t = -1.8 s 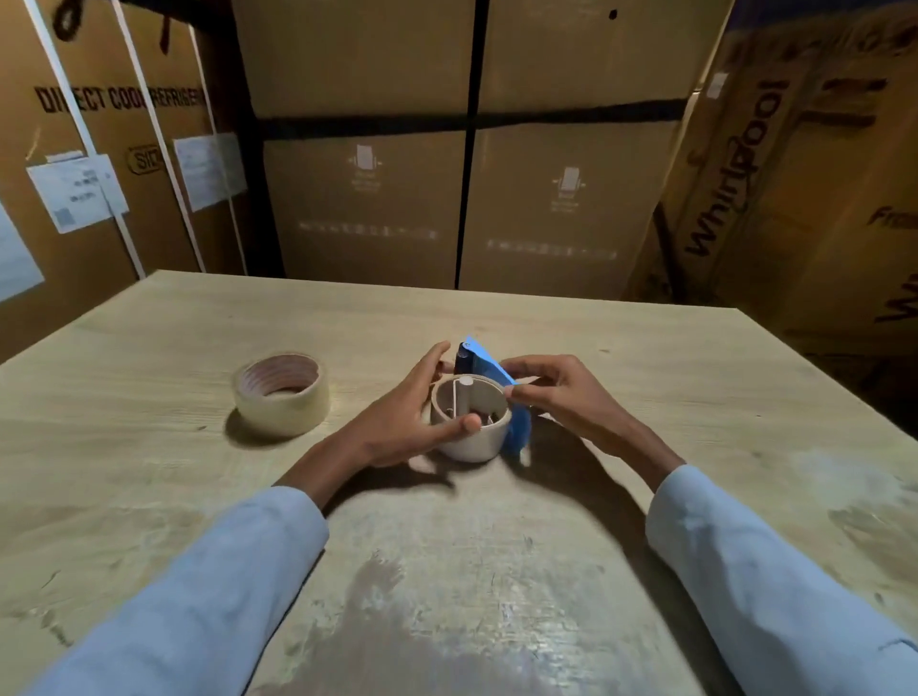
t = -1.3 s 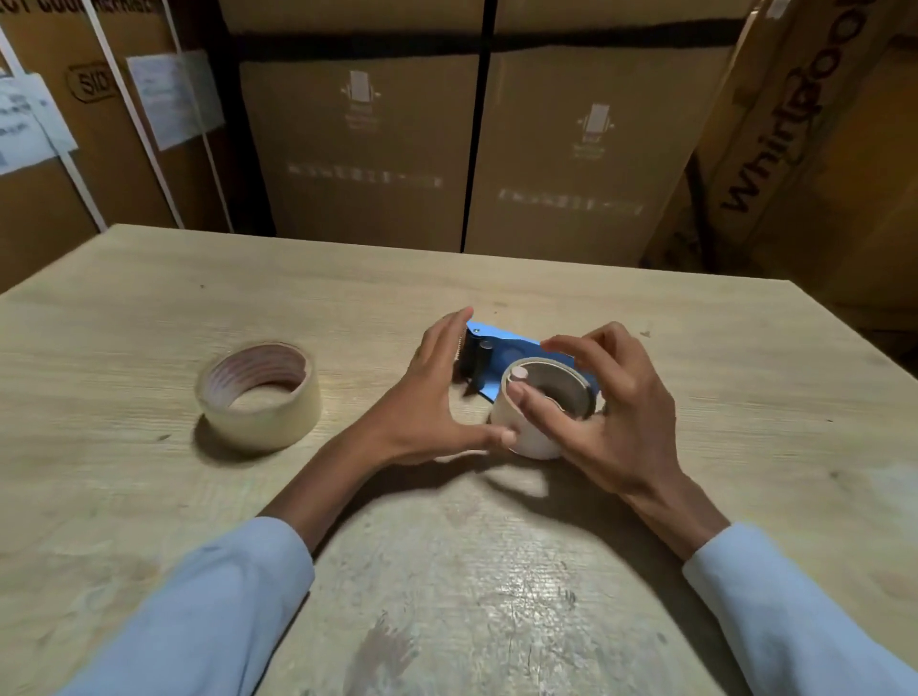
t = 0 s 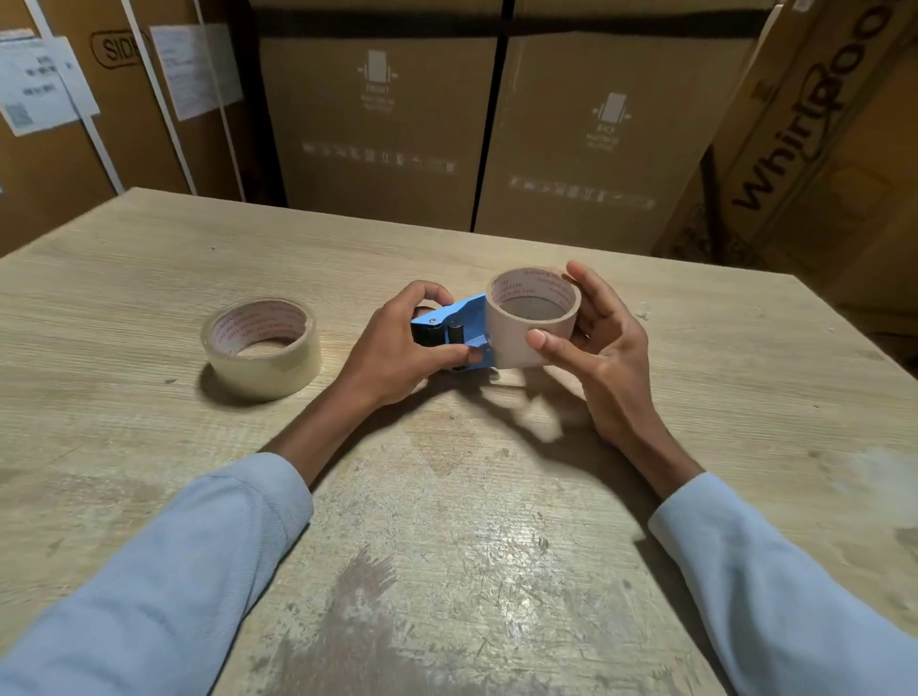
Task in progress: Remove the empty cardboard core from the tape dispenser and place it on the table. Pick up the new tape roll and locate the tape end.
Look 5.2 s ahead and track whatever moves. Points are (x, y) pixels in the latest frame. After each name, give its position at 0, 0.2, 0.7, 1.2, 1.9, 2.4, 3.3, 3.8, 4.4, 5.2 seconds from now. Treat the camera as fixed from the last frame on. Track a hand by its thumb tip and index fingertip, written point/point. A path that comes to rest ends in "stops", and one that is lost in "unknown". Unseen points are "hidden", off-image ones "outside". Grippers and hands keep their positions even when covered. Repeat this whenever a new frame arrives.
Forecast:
empty cardboard tape core: (531, 316) (536, 283) (445, 278) (93, 266) (161, 319) stops
clear tape roll: (261, 347) (261, 347) (261, 347) (261, 347) (263, 347) (358, 286) (454, 337) (482, 299) (513, 261) (537, 334)
blue tape dispenser: (463, 332) (488, 336) (480, 350) stops
left hand: (476, 356)/(451, 308) (480, 365)/(459, 312) (447, 336)/(408, 235) (129, 292)/(51, 240) (137, 334)/(85, 244) (219, 218)/(312, 234) (447, 313)/(437, 225) (475, 311)/(451, 246) (465, 263)/(484, 280) (499, 358)/(491, 273)
right hand: (529, 346)/(569, 279) (526, 314)/(571, 246) (449, 313)/(488, 237) (114, 296)/(173, 234) (233, 370)/(249, 340) (371, 314)/(368, 305) (485, 338)/(492, 282) (509, 322)/(530, 245) (514, 318)/(515, 269) (550, 368)/(548, 248)

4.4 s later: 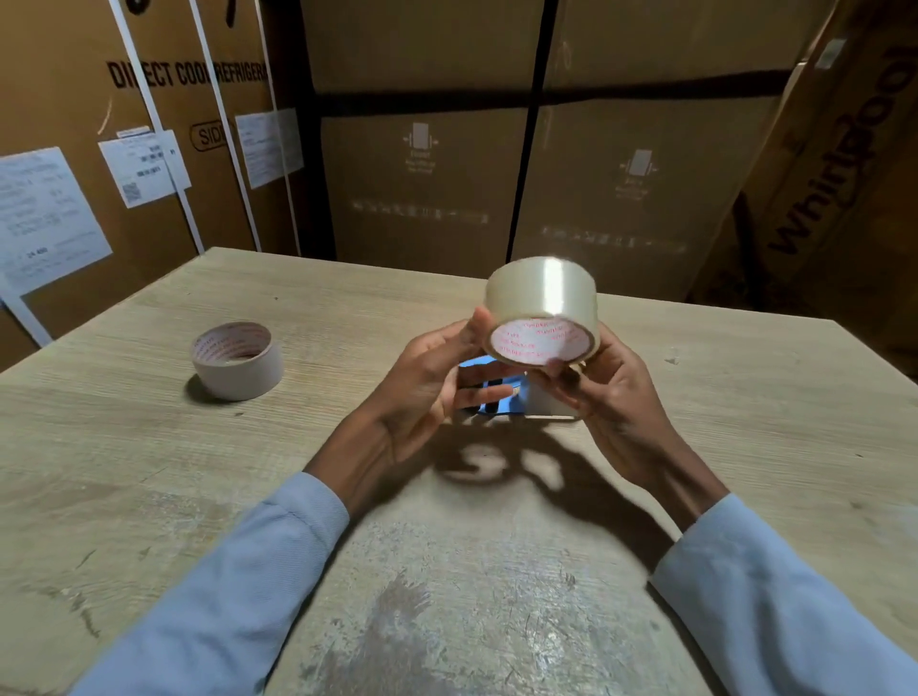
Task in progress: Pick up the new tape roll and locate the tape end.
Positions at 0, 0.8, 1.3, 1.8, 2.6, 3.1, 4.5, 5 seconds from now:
clear tape roll: (541, 311) (564, 377) (555, 351) (561, 344) (567, 351) (569, 349) (532, 363) (508, 333)
left hand: (496, 316)/(514, 328) (528, 399)/(521, 322) (521, 380)/(516, 311) (535, 357)/(524, 331) (527, 354)/(515, 353) (516, 349)/(519, 343) (485, 338)/(494, 316) (472, 349)/(494, 324)
right hand: (541, 363)/(542, 319) (577, 410)/(572, 300) (559, 365)/(574, 321) (543, 364)/(580, 323) (549, 368)/(583, 324) (551, 371)/(587, 324) (558, 340)/(529, 341) (539, 367)/(528, 352)

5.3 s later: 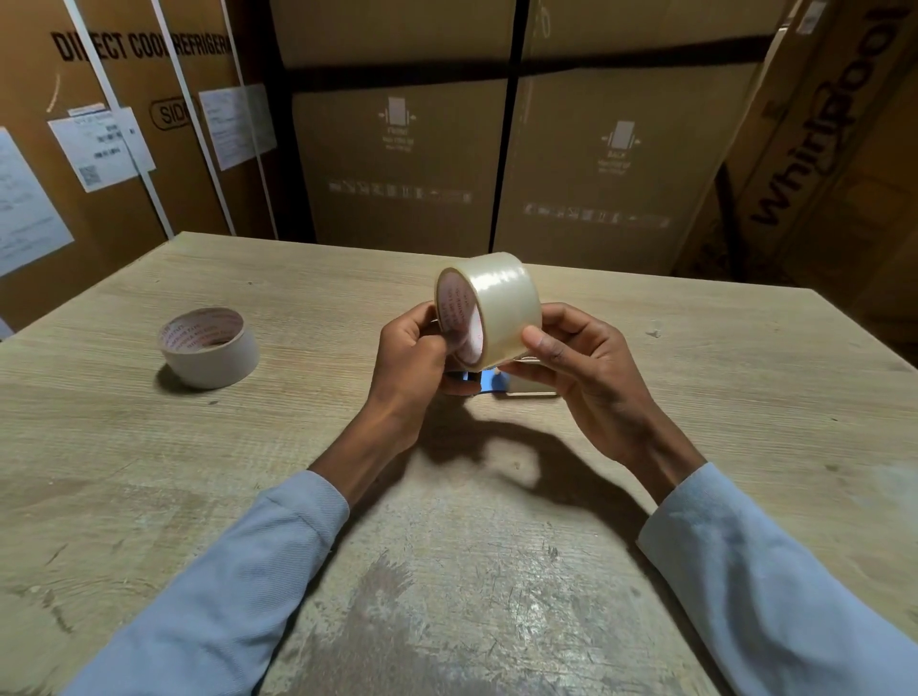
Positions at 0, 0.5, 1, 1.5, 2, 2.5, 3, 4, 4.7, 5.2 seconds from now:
clear tape roll: (488, 311) (503, 331) (510, 351) (535, 349) (533, 356) (528, 355) (530, 360) (540, 368) (544, 374) (545, 376)
left hand: (460, 332)/(473, 303) (450, 320)/(466, 267) (465, 329)/(489, 284) (506, 356)/(506, 304) (531, 360)/(508, 308) (511, 348)/(499, 316) (531, 350)/(507, 332) (524, 347)/(521, 349) (513, 362)/(525, 365) (513, 371)/(538, 370)
right hand: (521, 337)/(512, 323) (539, 318)/(518, 333) (526, 335)/(514, 344) (557, 348)/(527, 347) (537, 307)/(538, 353) (541, 334)/(539, 366) (542, 301)/(541, 371) (541, 365)/(531, 339) (548, 360)/(548, 349) (552, 353)/(546, 347)

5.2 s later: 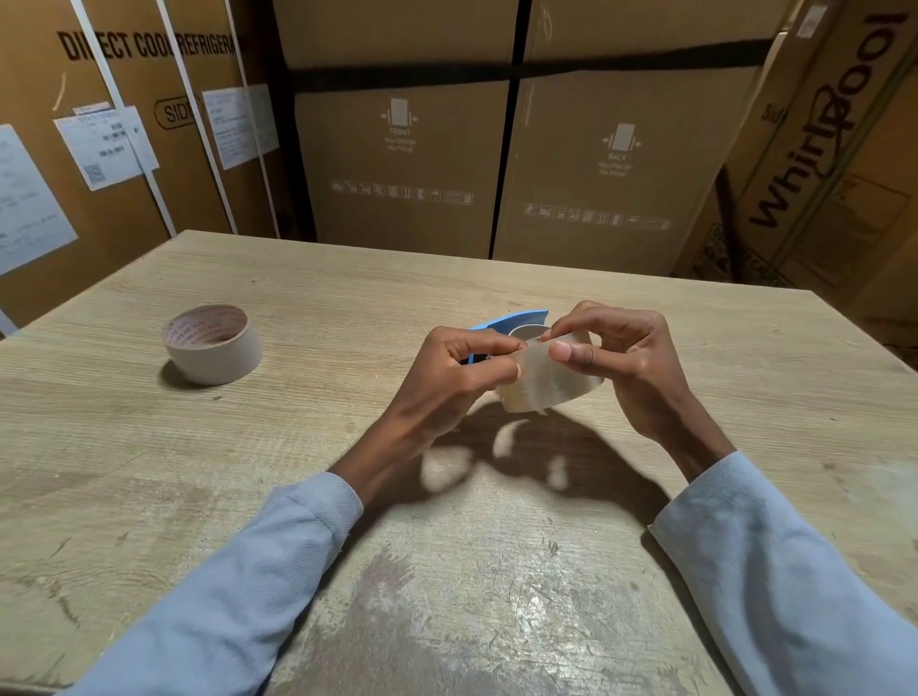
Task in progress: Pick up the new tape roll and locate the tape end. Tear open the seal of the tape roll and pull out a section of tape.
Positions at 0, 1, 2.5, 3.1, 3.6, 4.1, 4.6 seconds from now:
clear tape roll: (545, 372) (557, 343) (495, 320) (494, 323) (494, 322) (495, 324) (488, 319)
left hand: (514, 367)/(539, 366) (508, 342)/(530, 318) (496, 311)/(498, 286) (507, 306)/(508, 286) (493, 309)/(506, 285) (490, 306)/(506, 284) (478, 300)/(495, 279)
right hand: (552, 350)/(546, 344) (598, 294)/(560, 302) (519, 333)/(537, 306) (537, 309)/(538, 302) (526, 314)/(530, 306) (525, 311)/(526, 317) (522, 309)/(524, 298)

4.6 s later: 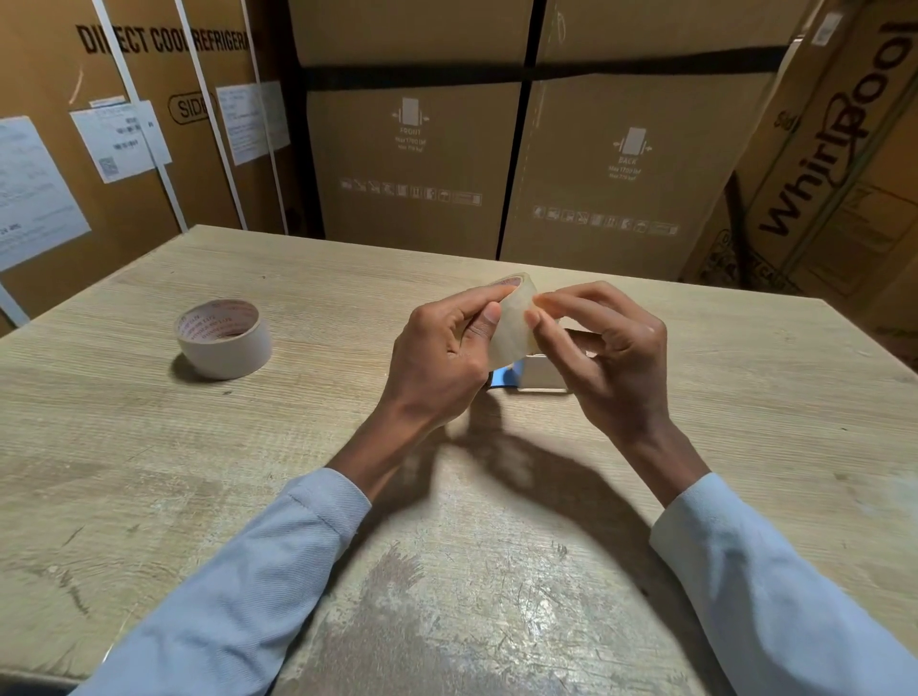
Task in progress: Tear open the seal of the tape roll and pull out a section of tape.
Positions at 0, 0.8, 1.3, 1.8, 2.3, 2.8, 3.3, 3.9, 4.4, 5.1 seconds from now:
left hand: (493, 301)/(509, 280) (510, 317)/(524, 290) (510, 312)/(508, 283) (512, 315)/(518, 292) (504, 306)/(506, 276) (507, 314)/(513, 286) (500, 308)/(501, 280) (491, 300)/(500, 278) (493, 303)/(504, 283) (481, 295)/(494, 278)
right hand: (536, 311)/(539, 300) (542, 304)/(540, 307) (526, 314)/(530, 299) (541, 304)/(544, 311) (527, 319)/(535, 304) (551, 310)/(545, 319) (532, 320)/(535, 318) (526, 324)/(526, 323) (539, 321)/(535, 321) (533, 319)/(532, 313)

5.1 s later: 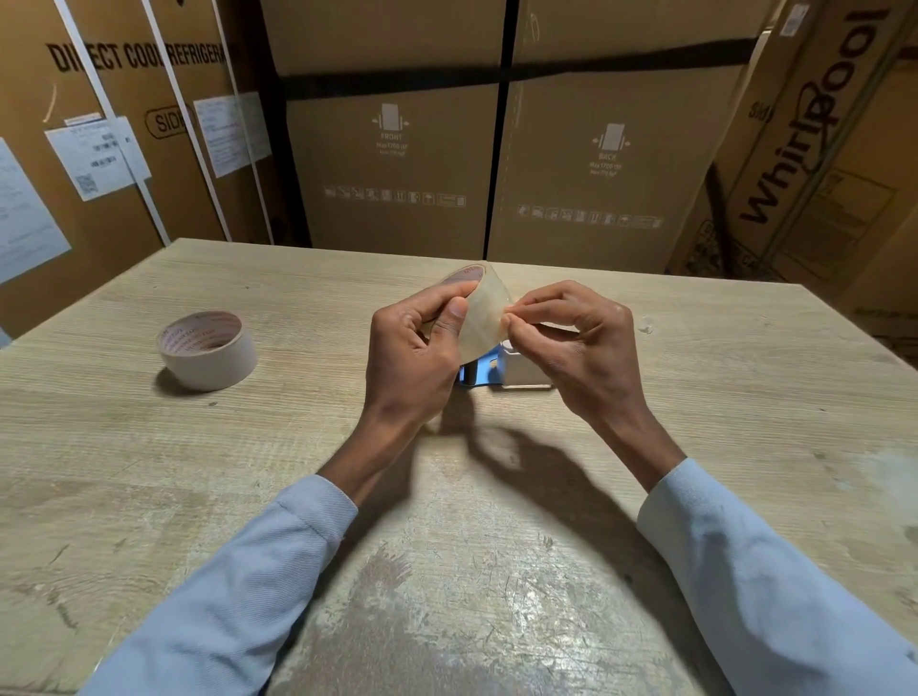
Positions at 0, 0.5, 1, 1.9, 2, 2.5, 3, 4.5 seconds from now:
clear tape roll: (472, 311) (470, 313) (475, 315) (482, 316) (480, 309) (472, 288) (476, 297) (465, 309)
left hand: (457, 295)/(469, 277) (449, 289)/(468, 272) (453, 292)/(469, 278) (462, 292)/(473, 273) (462, 291)/(469, 267) (489, 312)/(475, 272) (485, 314)/(482, 279) (445, 286)/(456, 257)
right hand: (510, 316)/(509, 310) (504, 320)/(505, 305) (507, 316)/(510, 316) (522, 300)/(522, 312) (517, 300)/(518, 303) (518, 300)/(520, 292) (525, 307)/(525, 307) (541, 292)/(537, 296)

